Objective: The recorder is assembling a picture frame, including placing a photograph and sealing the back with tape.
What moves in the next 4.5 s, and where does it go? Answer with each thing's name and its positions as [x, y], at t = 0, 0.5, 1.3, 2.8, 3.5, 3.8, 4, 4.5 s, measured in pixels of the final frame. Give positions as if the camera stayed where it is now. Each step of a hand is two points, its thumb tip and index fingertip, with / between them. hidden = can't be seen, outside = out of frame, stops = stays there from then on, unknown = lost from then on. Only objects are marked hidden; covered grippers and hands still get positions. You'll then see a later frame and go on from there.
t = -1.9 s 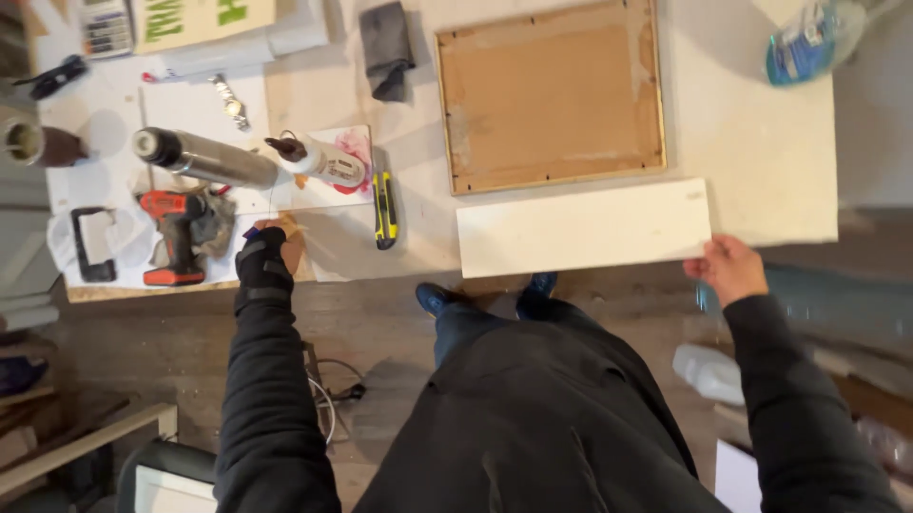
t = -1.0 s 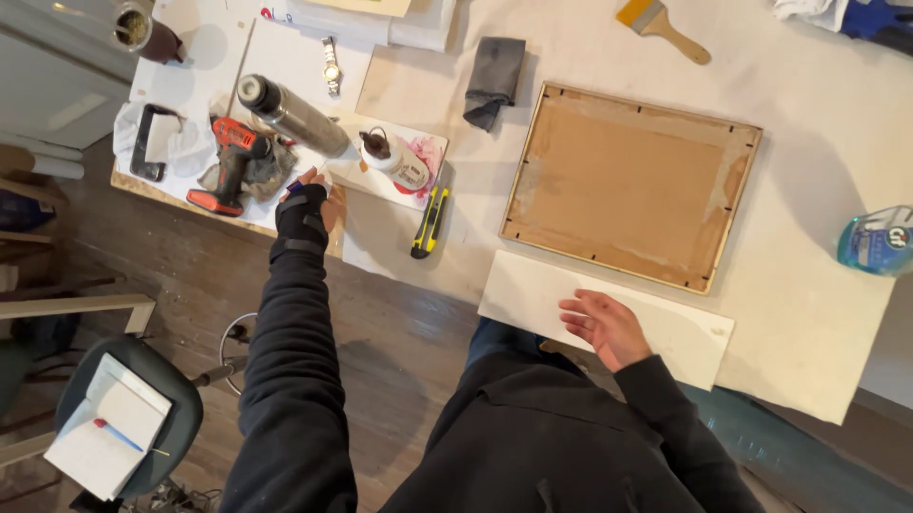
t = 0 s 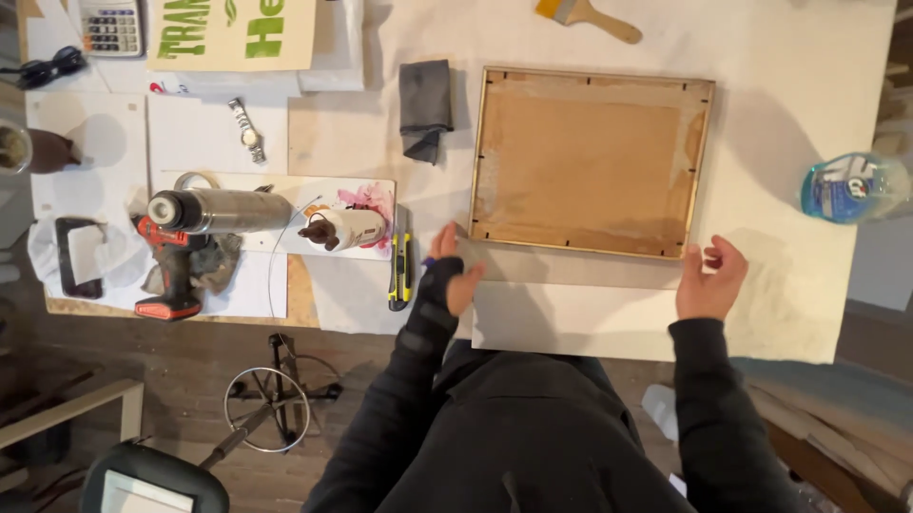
white rectangular board: [578, 321] [578, 321] [527, 289] hidden hidden hidden hidden hidden
left hand: [479, 266]/[455, 224] [502, 277]/[479, 230] [482, 367]/[448, 316] outside outside outside outside outside
right hand: [686, 243]/[703, 239] [689, 225]/[701, 210] [634, 280]/[634, 230] outside outside outside outside outside

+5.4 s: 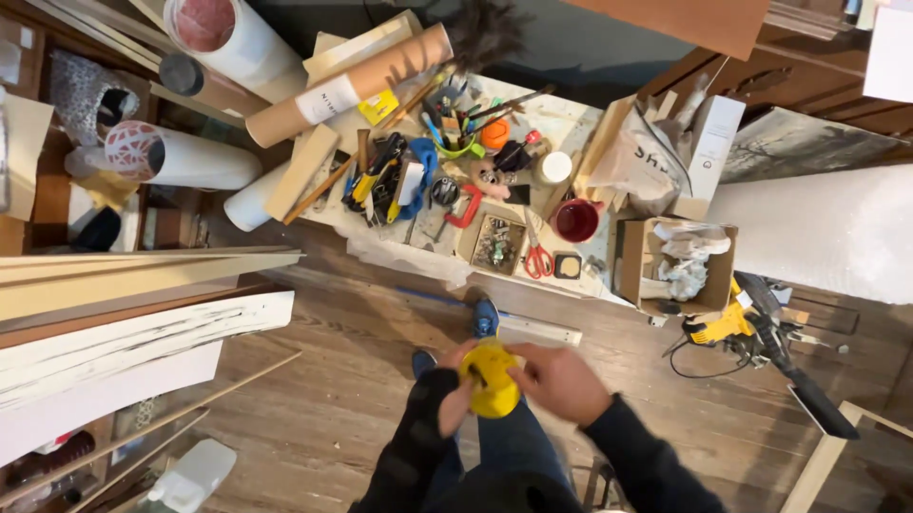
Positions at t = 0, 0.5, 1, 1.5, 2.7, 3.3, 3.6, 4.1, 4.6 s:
yellow plastic cup with brush: [491, 379] [467, 405] [460, 423] outside outside outside stops
frosted zip bag with black lettering: [642, 160] [647, 127] [615, 112] [547, 402] outside outside outside outside outside
left hand: [472, 372]/[479, 340] [435, 416]/[437, 372] [430, 426]/[429, 398] outside outside outside outside outside outside
right hand: [539, 349]/[532, 333] [647, 140]/[675, 109] [620, 140]/[628, 145] [537, 466]/[535, 448] outside outside outside outside outside

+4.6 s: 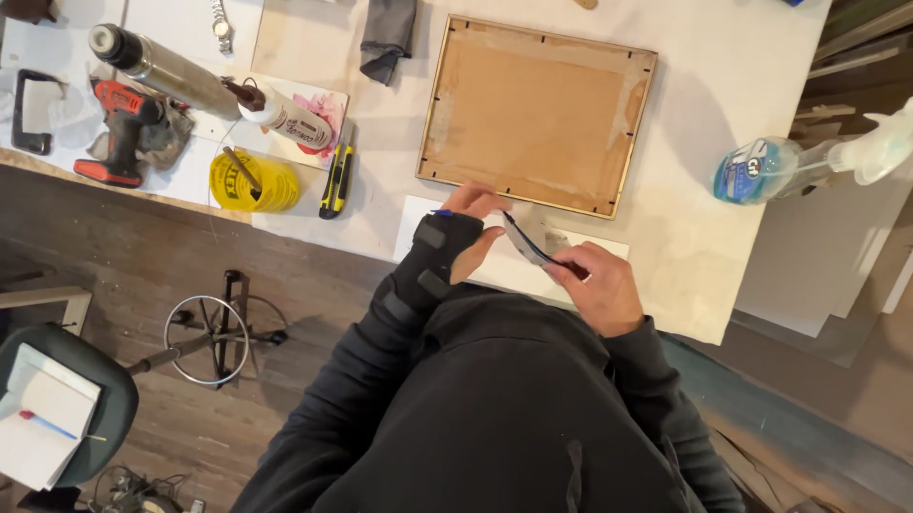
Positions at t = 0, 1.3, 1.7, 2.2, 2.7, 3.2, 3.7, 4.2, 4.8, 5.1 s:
frosted zip bag with black lettering: [531, 242] [533, 246] [542, 251] [531, 235] [530, 234] [524, 235] [528, 231] [528, 223] [528, 234] [526, 237]
left hand: [500, 228]/[499, 207] [527, 257]/[529, 257] [534, 263]/[537, 269] [529, 250]/[532, 254] [529, 246]/[531, 251] [527, 250]/[529, 256] [533, 250]/[533, 253] [535, 235]/[533, 240] [528, 219]/[523, 192] [511, 198]/[520, 188]
right hand: [549, 267]/[556, 260] [540, 267]/[540, 267] [546, 275]/[548, 272] [542, 259]/[544, 255] [543, 254]/[544, 255] [539, 258]/[541, 258] [542, 257]/[544, 257] [544, 243]/[544, 243] [545, 241]/[551, 238] [555, 243]/[557, 232]

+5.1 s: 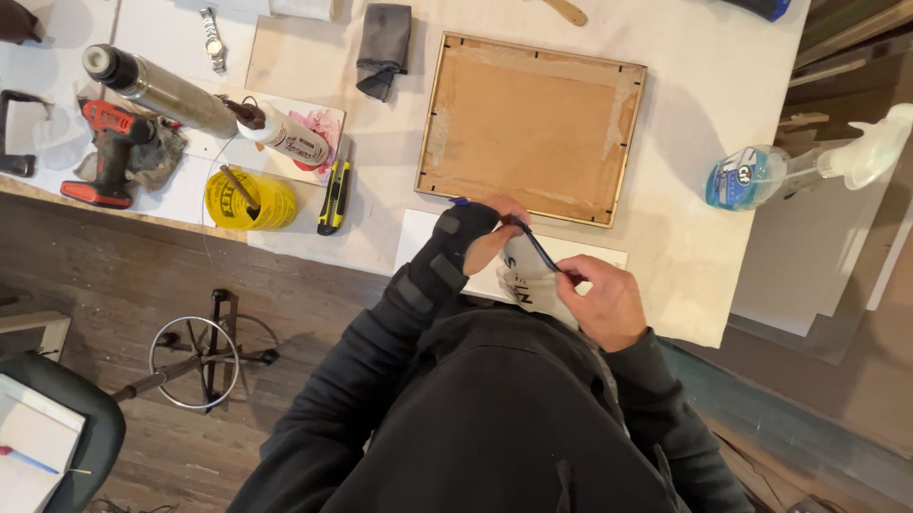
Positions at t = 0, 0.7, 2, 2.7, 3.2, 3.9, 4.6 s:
frosted zip bag with black lettering: [531, 271] [529, 276] [544, 269] [533, 247] [562, 290] [589, 276] outside
small orange-brown block: hidden hidden [534, 254] hidden hidden hidden [695, 160]
left hand: [516, 231]/[524, 222] [497, 233]/[500, 230] [501, 239]/[520, 218] [525, 297]/[559, 273] [511, 293]/[504, 250] [532, 221]/[547, 225] outside
right hand: [559, 276]/[561, 265] [570, 283]/[575, 277] [583, 258]/[583, 252] [522, 287]/[518, 268] [534, 300]/[536, 274] [582, 297]/[590, 262] [686, 189]/[700, 162]

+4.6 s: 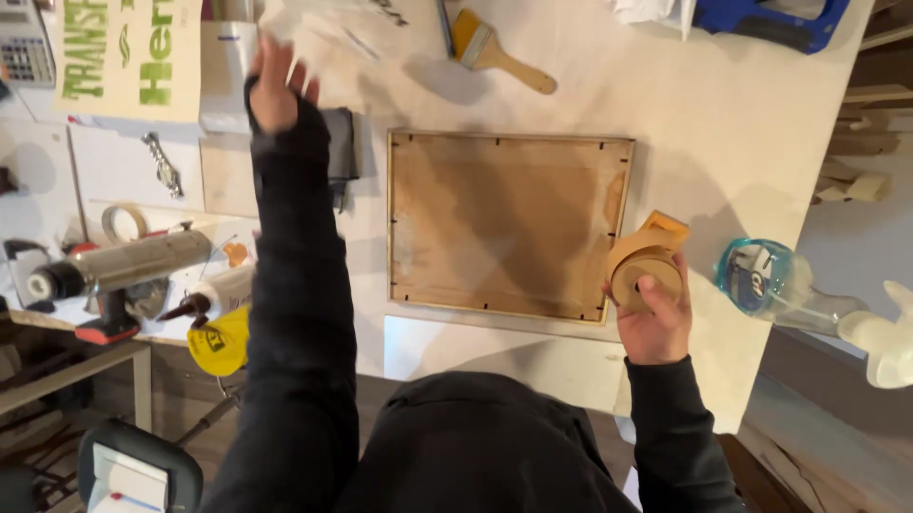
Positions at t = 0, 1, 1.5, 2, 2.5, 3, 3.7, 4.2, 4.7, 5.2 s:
frosted zip bag with black lettering: [357, 26] [399, 33] hidden hidden hidden hidden hidden hidden hidden hidden
brown tape roll: [645, 276] [694, 86] [511, 278] [485, 264] [482, 265] [492, 261] [496, 267] [514, 267] [684, 311] [704, 295]
small orange-brown block: [665, 231] [701, 41] [697, 78] stops
left hand: [274, 53]/[278, 45] [443, 292]/[428, 259] [455, 287]/[443, 253] [467, 341]/[473, 324] [422, 305]/[418, 269] [426, 312]/[417, 275] [449, 320]/[421, 268] [452, 321]/[428, 265] [477, 316]/[460, 260] [476, 315]/[462, 258]
right hand: [649, 280]/[667, 239] [700, 86]/[731, 85] [503, 295]/[526, 258] [483, 282]/[502, 254] [478, 283]/[493, 253] [479, 277]/[502, 247] [491, 281]/[505, 251] [514, 282]/[531, 250] [669, 319]/[702, 297] [696, 318]/[738, 293]

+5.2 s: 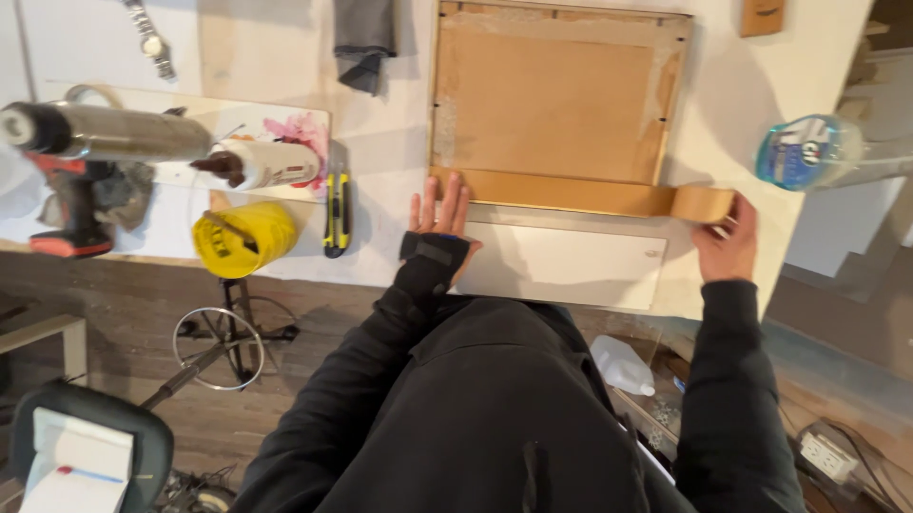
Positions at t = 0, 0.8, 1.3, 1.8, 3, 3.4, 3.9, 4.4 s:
brown tape roll: [703, 205] [667, 164] stops
yellow and black utility knife: [337, 211] [318, 218] [468, 236] [569, 227] [715, 301] [622, 206] [613, 184] [601, 165]
left hand: [482, 251]/[466, 189] [459, 238]/[436, 186] [447, 248]/[438, 200] [479, 215]/[473, 184] [498, 200]/[496, 179] stops
right hand: [697, 230]/[735, 199] [269, 274]/[250, 269] [475, 243]/[472, 194] [587, 235]/[598, 185] [716, 301]/[725, 279] [650, 223]/[663, 185] [638, 204]/[649, 164] [628, 189]/[637, 148]

